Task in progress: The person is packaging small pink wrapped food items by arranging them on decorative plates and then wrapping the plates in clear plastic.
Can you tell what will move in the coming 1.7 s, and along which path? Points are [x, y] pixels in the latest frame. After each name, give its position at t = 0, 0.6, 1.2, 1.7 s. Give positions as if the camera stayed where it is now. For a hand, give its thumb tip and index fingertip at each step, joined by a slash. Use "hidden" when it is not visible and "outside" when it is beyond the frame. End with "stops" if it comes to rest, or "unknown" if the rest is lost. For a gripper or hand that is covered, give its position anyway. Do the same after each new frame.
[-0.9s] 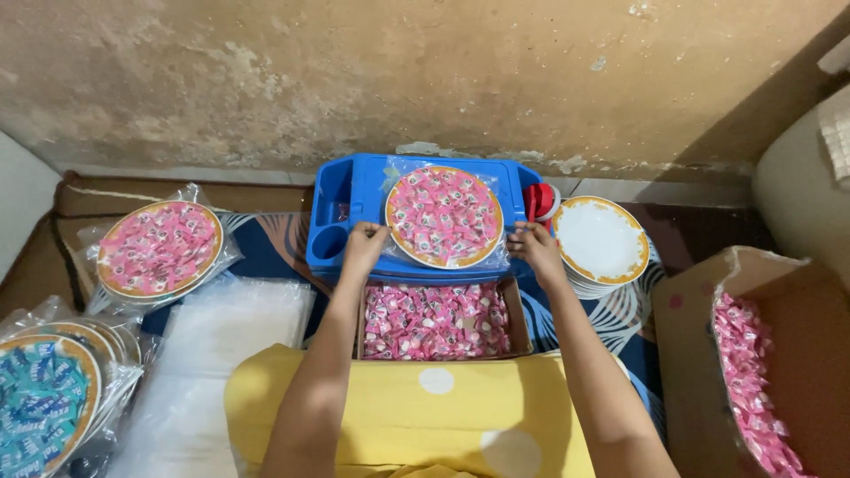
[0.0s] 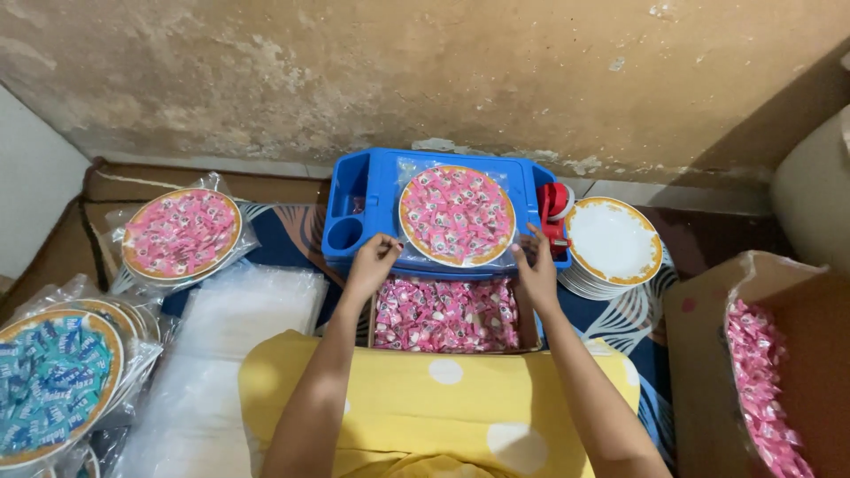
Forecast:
left hand: [401, 250]/[400, 246] [421, 308]/[416, 295] [429, 340]/[422, 317] [428, 339]/[424, 320]
right hand: [512, 246]/[529, 223] [501, 314]/[504, 293] [494, 335]/[498, 317] [497, 331]/[501, 313]

